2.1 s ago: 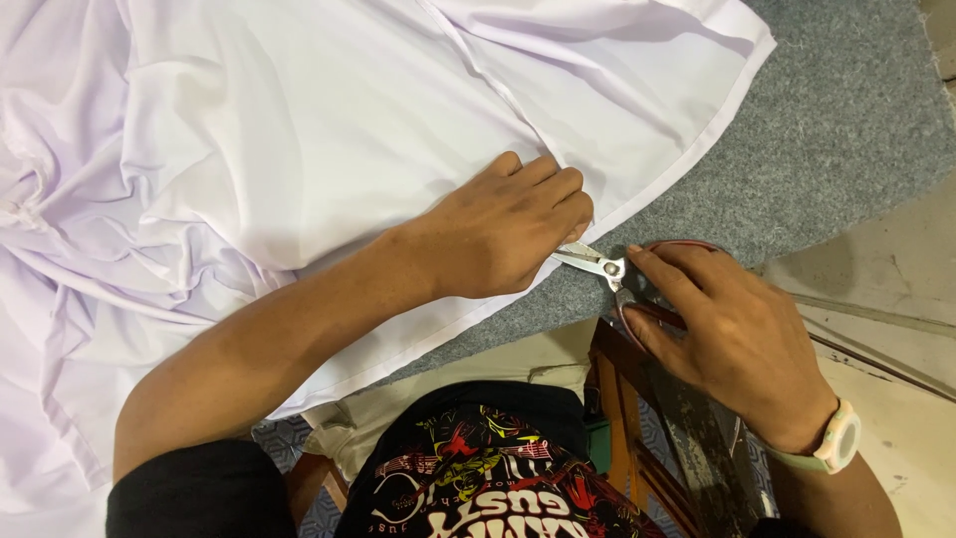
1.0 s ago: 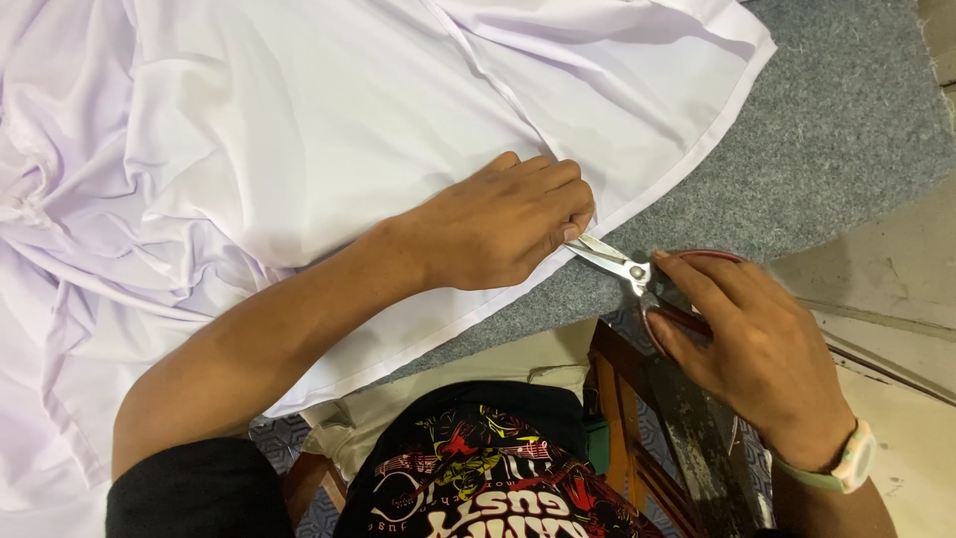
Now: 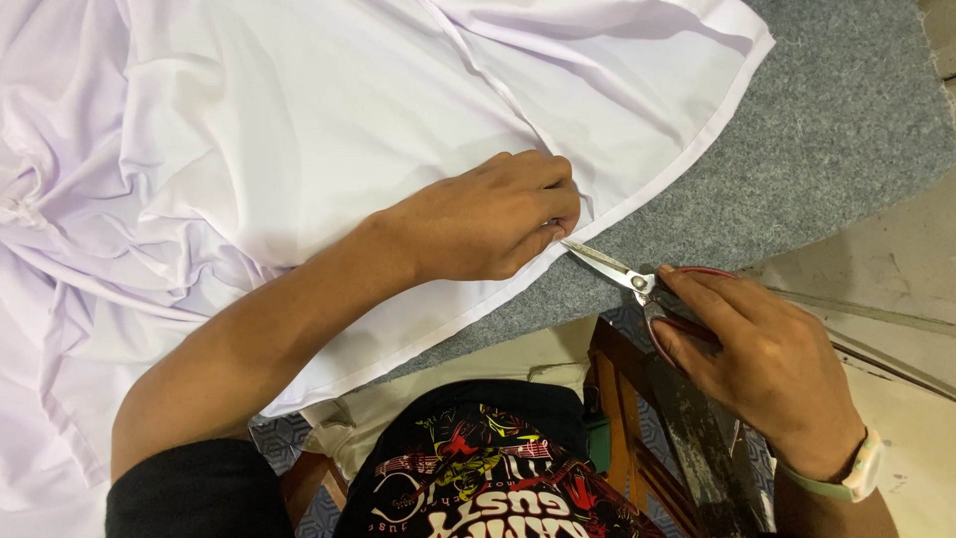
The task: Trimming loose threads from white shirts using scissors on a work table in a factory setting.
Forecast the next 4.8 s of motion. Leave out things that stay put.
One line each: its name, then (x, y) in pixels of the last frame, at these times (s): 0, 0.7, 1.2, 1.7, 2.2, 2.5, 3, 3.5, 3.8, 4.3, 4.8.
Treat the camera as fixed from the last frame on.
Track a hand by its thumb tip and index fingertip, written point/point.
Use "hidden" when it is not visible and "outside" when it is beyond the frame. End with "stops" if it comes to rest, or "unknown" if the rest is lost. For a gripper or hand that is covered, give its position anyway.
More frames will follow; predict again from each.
red-handled scissors: (659, 294) (652, 286) (644, 281) (639, 277) (633, 272) (628, 271) (627, 271) (625, 271) (631, 273) (636, 276) (641, 279)
right hand: (657, 324)/(665, 269) (652, 316)/(658, 262) (643, 312)/(650, 261) (636, 308)/(643, 253) (631, 303)/(636, 245) (624, 303)/(632, 244) (622, 302)/(630, 244) (623, 302)/(627, 243) (631, 304)/(635, 247) (633, 306)/(640, 251) (636, 309)/(645, 252)

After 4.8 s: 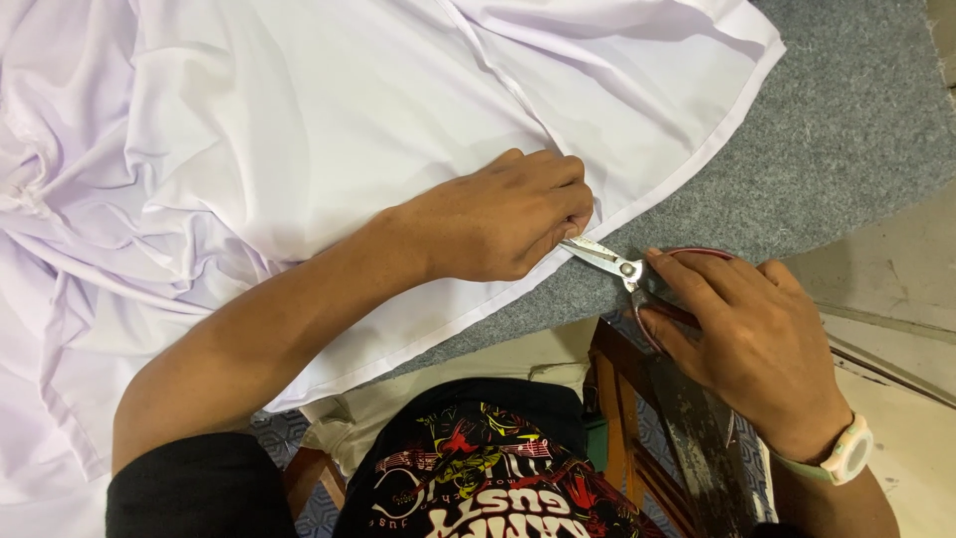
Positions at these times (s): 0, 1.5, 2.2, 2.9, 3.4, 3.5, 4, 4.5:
red-handled scissors: (648, 281) (657, 289) (655, 287) (643, 278) (627, 265) (624, 264) stops
right hand: (642, 311)/(653, 254) (656, 318)/(661, 267) (650, 318)/(661, 261) (638, 307)/(646, 254) (616, 295)/(628, 237) (613, 293)/(626, 234) (607, 298)/(621, 238) (610, 294)/(613, 238)

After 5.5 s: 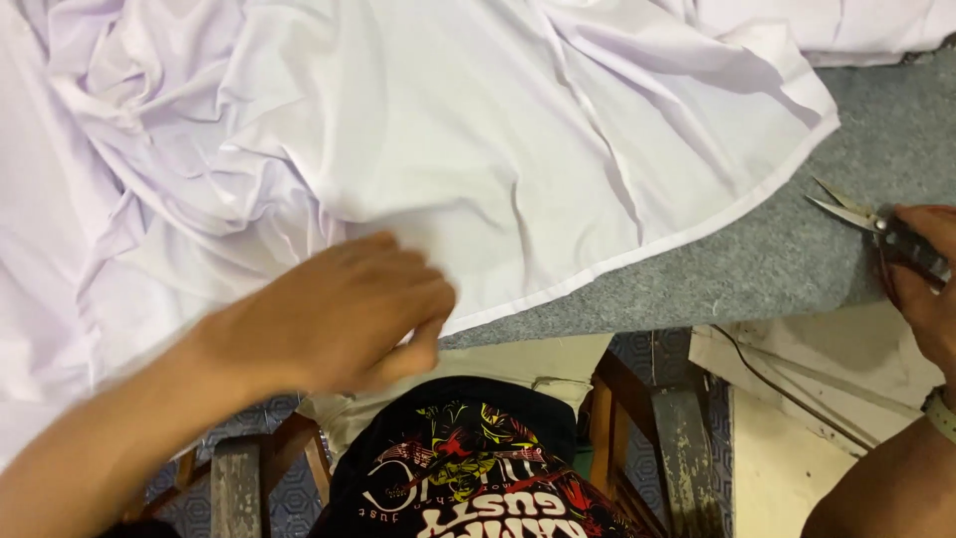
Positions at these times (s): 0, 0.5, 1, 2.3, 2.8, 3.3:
red-handled scissors: (902, 239) (875, 213) stops
unfolded white shirt: (456, 127) (456, 127) (456, 127) (458, 165) (417, 143) (417, 143)
left hand: (434, 332)/(407, 347) (364, 419)/(361, 377) (337, 376)/(321, 386) (177, 434)/(186, 410) unknown
right hand: (898, 254)/(901, 207) (703, 360)/(697, 335) (575, 380)/(539, 341) (716, 337)/(724, 323) (562, 377)/(568, 335) (535, 352)/(533, 314)

